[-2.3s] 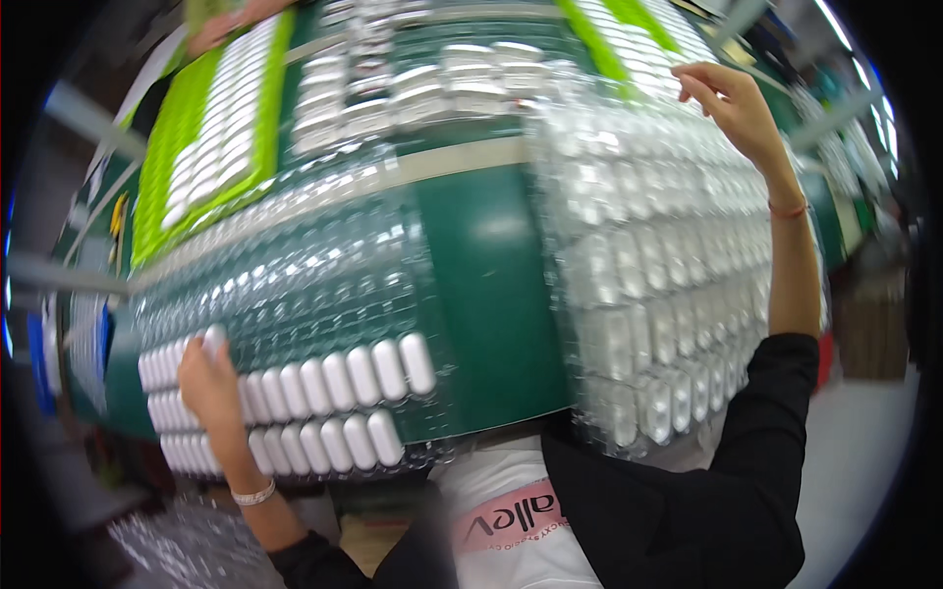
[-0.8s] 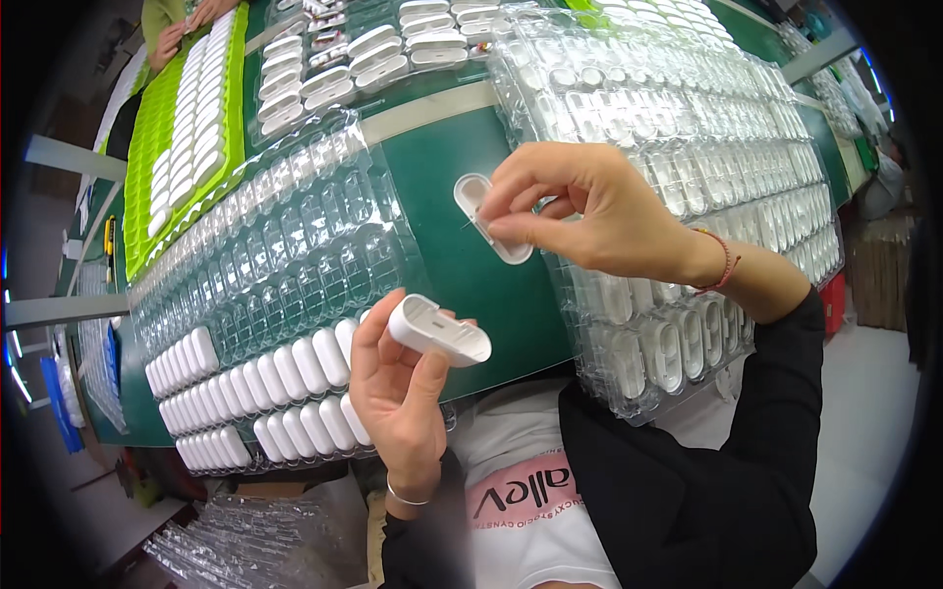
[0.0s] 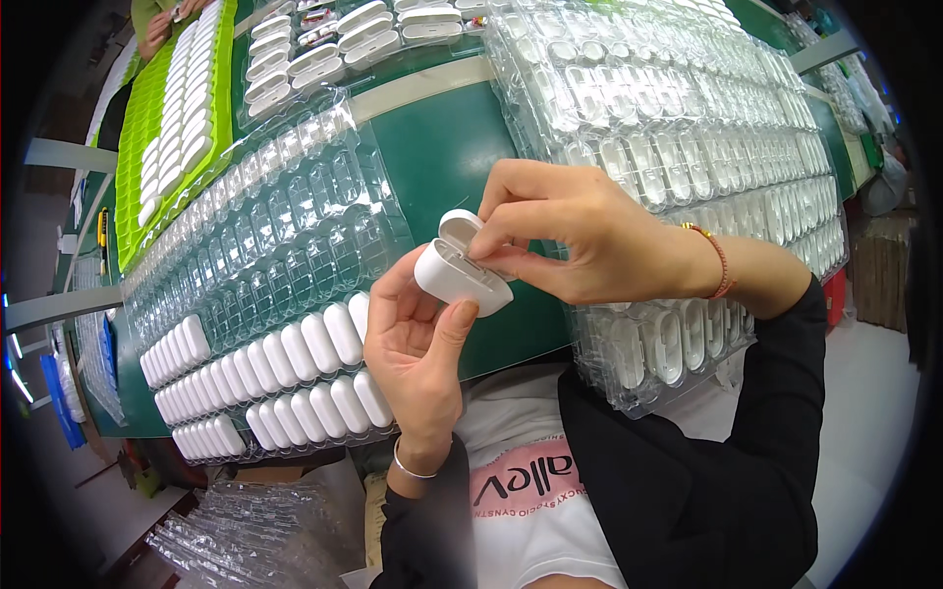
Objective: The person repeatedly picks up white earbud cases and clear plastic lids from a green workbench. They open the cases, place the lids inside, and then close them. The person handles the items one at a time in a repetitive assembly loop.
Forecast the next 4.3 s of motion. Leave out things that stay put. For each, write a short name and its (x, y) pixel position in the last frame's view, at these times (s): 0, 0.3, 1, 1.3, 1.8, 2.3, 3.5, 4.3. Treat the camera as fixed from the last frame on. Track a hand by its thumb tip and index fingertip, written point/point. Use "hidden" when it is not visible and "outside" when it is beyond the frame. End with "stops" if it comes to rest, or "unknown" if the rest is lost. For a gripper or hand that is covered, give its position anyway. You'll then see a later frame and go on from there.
white earbud case body: (460, 281) (470, 294) (460, 309) (413, 296) outside outside hidden hidden
white earbud case lid: (469, 236) (473, 246) (457, 263) (421, 249) outside outside hidden hidden
white earbud case body: (196, 337) (196, 337) (196, 337) (196, 337) (196, 337) (196, 337) (288, 319) (466, 301)
white earbud case lid: hidden hidden hidden hidden hidden hidden (791, 247) (597, 223)
left hand: (470, 301)/(424, 245) (484, 316)/(435, 268) (470, 334)/(429, 290) (439, 317)/(395, 286) (390, 323)/(382, 303) (353, 343)/(348, 331) (296, 341)/(250, 297) (462, 330)/(427, 253)
right hand: (503, 260)/(492, 253) (518, 256)/(504, 262) (488, 290)/(482, 270) (473, 316)/(466, 297) outside outside (789, 247)/(793, 243) (617, 229)/(599, 215)

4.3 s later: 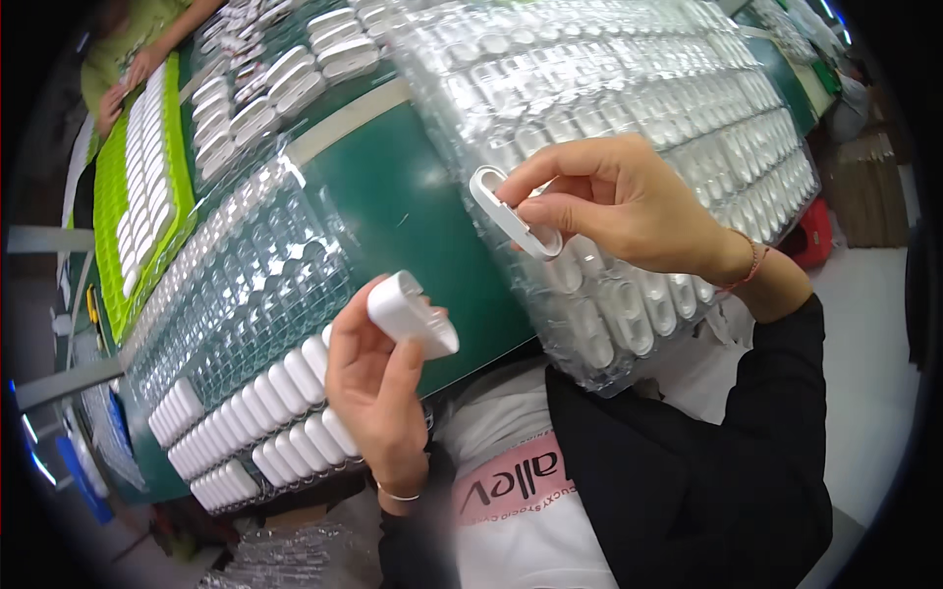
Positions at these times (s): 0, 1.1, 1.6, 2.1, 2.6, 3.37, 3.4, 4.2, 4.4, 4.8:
white earbud case body: (413, 315) (417, 316) (427, 316) (429, 316) (432, 310) (443, 329) (439, 326) (286, 162) (302, 24) (327, 5)
white earbud case lid: (514, 212) (438, 259) (444, 262) (442, 263) (441, 268) (437, 281) (434, 279) (270, 132) (292, 7) outside
left hand: (407, 344)/(366, 279) (422, 340)/(360, 291) (431, 340)/(369, 291) (430, 344)/(372, 290) (434, 337)/(380, 278) (450, 352)/(392, 307) (446, 351)/(388, 307) (354, 374)/(308, 352) (347, 394)/(314, 381) (336, 395)/(311, 384)
right hand: (534, 213)/(516, 204) (469, 294)/(438, 273) (468, 293)/(446, 276) (465, 291)/(443, 274) (461, 280)/(449, 272) (479, 287)/(449, 289) (475, 286)/(445, 287) (311, 153)/(302, 148) (320, 16)/(319, 12) outside

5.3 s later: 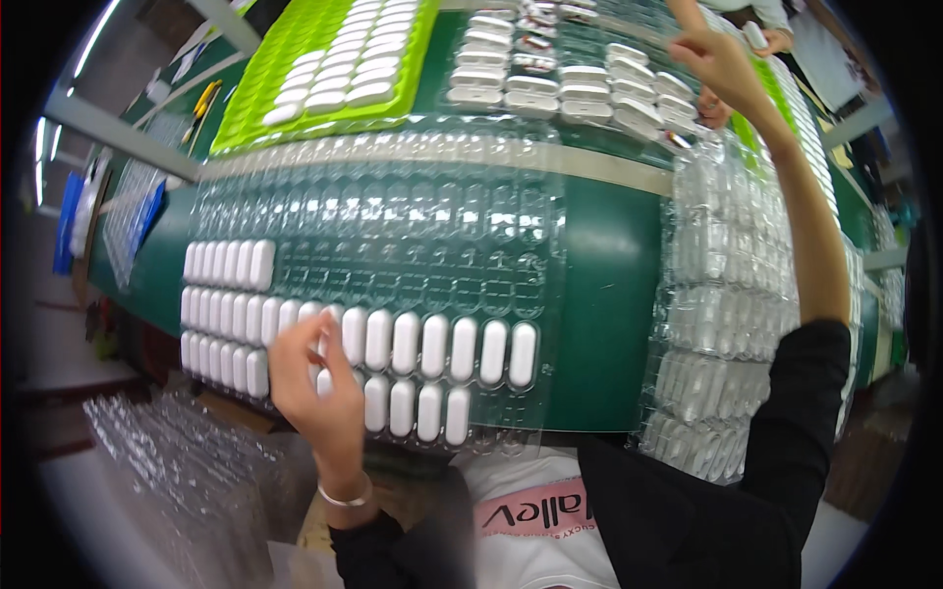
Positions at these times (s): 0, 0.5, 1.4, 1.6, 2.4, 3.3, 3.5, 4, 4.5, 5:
white earbud case body: (262, 265) (245, 245) (571, 404) (579, 402) (562, 386) (559, 383) (552, 382) (575, 372) stops
white earbud case lid: hidden hidden (739, 425) (708, 371) (617, 366) (615, 365) (613, 360) (609, 350) (607, 341) (607, 343)
left hand: (330, 322)/(325, 307) (250, 248)/(233, 231) (585, 426)/(582, 381) (593, 430)/(585, 381) (578, 411)/(557, 362) (576, 408)/(551, 352) (569, 407)/(544, 354) (586, 391)/(574, 344) (588, 389)/(573, 341) (596, 398)/(579, 356)
right hand: (690, 56)/(690, 52) (766, 367)/(764, 362) (730, 435)/(737, 432) (711, 395)/(710, 373) (625, 397)/(620, 363) (629, 385)/(621, 358) (628, 380)/(621, 354) (620, 378)/(624, 364) (622, 371)/(624, 362) (624, 379)/(622, 365)

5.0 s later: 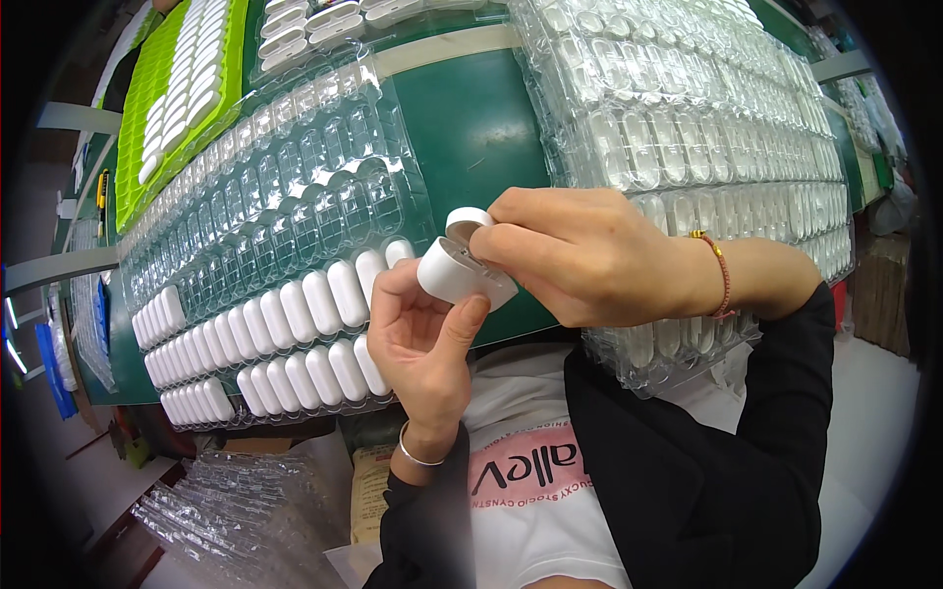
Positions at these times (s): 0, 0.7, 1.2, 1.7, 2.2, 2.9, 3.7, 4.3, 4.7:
white earbud case body: (464, 277) (446, 281) (422, 31) outside outside hidden hidden hidden hidden
white earbud case lid: (474, 230) (462, 240) outside outside outside hidden hidden hidden hidden
white earbud case body: (171, 308) (171, 308) (171, 308) (171, 308) (173, 304) (337, 316) (428, 288) (428, 282) (444, 299)
white earbud case lid: hidden hidden hidden hidden hidden (708, 318) (490, 201) (466, 209) (700, 57)
left hand: (479, 300)/(441, 258) (444, 302)/(417, 253) (436, 293)/(412, 242) (391, 300)/(367, 272) (174, 312)/(164, 311) (353, 327)/(289, 293) (431, 315)/(377, 247) (425, 300)/(380, 241) (459, 314)/(398, 252)
right hand: (511, 266)/(488, 249) (498, 253)/(484, 237) (472, 30)/(467, 23) outside outside (699, 322)/(717, 319) (519, 251)/(485, 198) (504, 235)/(460, 194) (721, 87)/(705, 53)

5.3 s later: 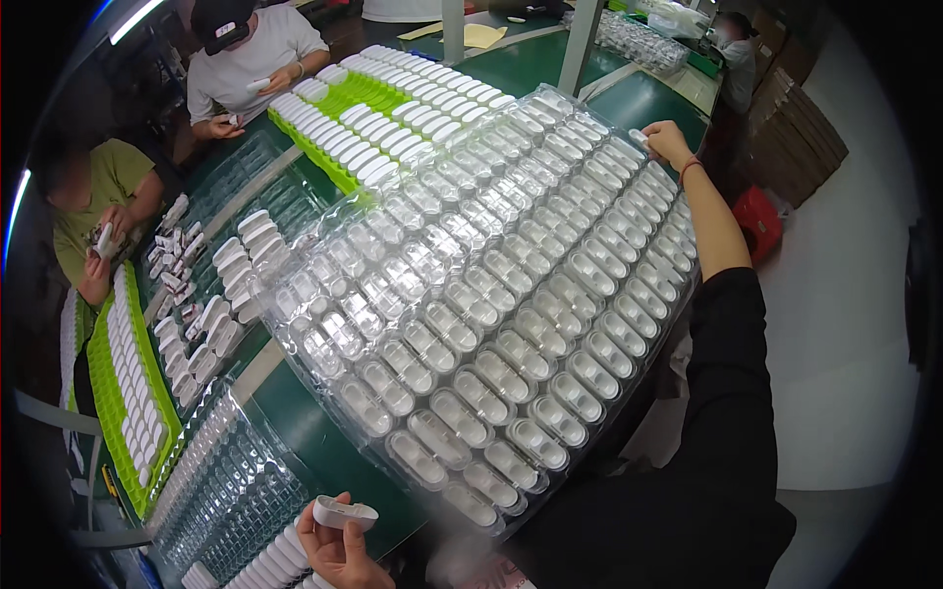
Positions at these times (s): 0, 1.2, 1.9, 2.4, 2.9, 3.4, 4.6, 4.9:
white earbud case body: (345, 514) (372, 520) (368, 519) (334, 516) (348, 498) (352, 494) (263, 433) (219, 217)
white earbud case lid: hidden (553, 412) (474, 422) (344, 466) (348, 466) (348, 458) (248, 406) (211, 205)
left hand: (350, 522)/(317, 500) (379, 533)/(333, 509) (372, 539)/(328, 504) (328, 536)/(295, 505) (335, 522)/(309, 486) (344, 516)/(310, 491) (288, 557)/(280, 525) outside
right hand: (648, 139)/(640, 134) (529, 415)/(531, 405) (481, 457)/(484, 449) (337, 493)/(319, 480) (338, 489)/(324, 486) (359, 482)/(338, 486) (269, 432)/(261, 427) (234, 204)/(237, 197)

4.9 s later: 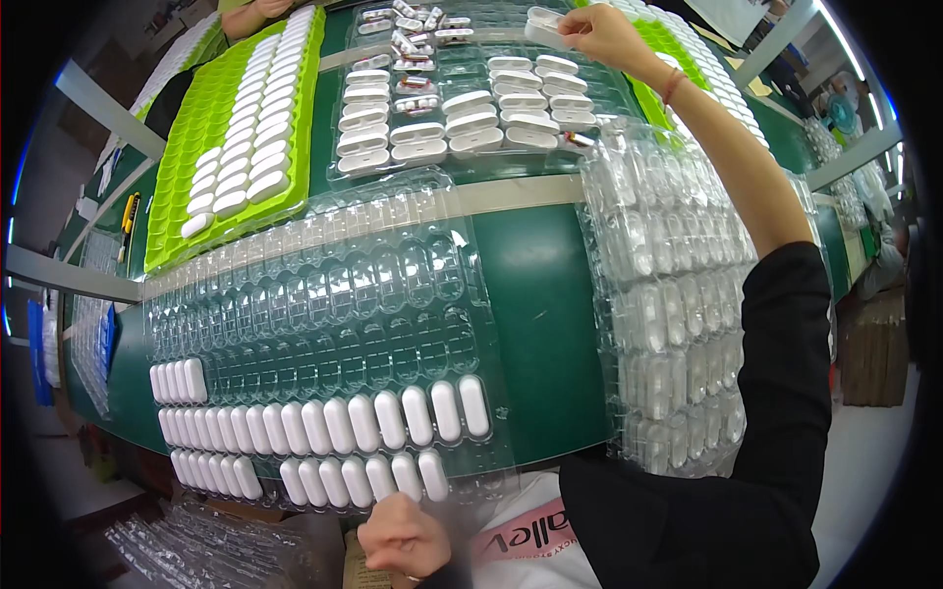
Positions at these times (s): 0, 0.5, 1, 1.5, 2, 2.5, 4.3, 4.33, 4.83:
white earbud case body: (548, 34) (500, 53) (498, 59) hidden hidden hidden hidden hidden hidden
white earbud case lid: (550, 18) (498, 42) (496, 46) hidden hidden hidden hidden hidden hidden
white earbud case body: (194, 380) (194, 380) (198, 376) (416, 487) (547, 467) (501, 419) (510, 398) (514, 398) (524, 395)
white earbud case lid: hidden hidden hidden hidden (766, 398) (569, 354) (546, 365) (548, 365) (538, 361)
left hand: (361, 560)/(409, 522) (339, 540)/(379, 514) (191, 384)/(181, 382) (431, 486)/(380, 477) (566, 476)/(540, 441) (519, 438)/(478, 390) (515, 422)/(475, 374) (517, 422)/(479, 373) (534, 417)/(495, 372)
right hand: (569, 38)/(567, 35) (517, 48)/(511, 47) (608, 33)/(604, 29) (759, 360)/(758, 355) (749, 401)/(756, 403) (581, 392)/(569, 352) (562, 378)/(546, 362) (561, 378)/(547, 363) (563, 381)/(556, 375)

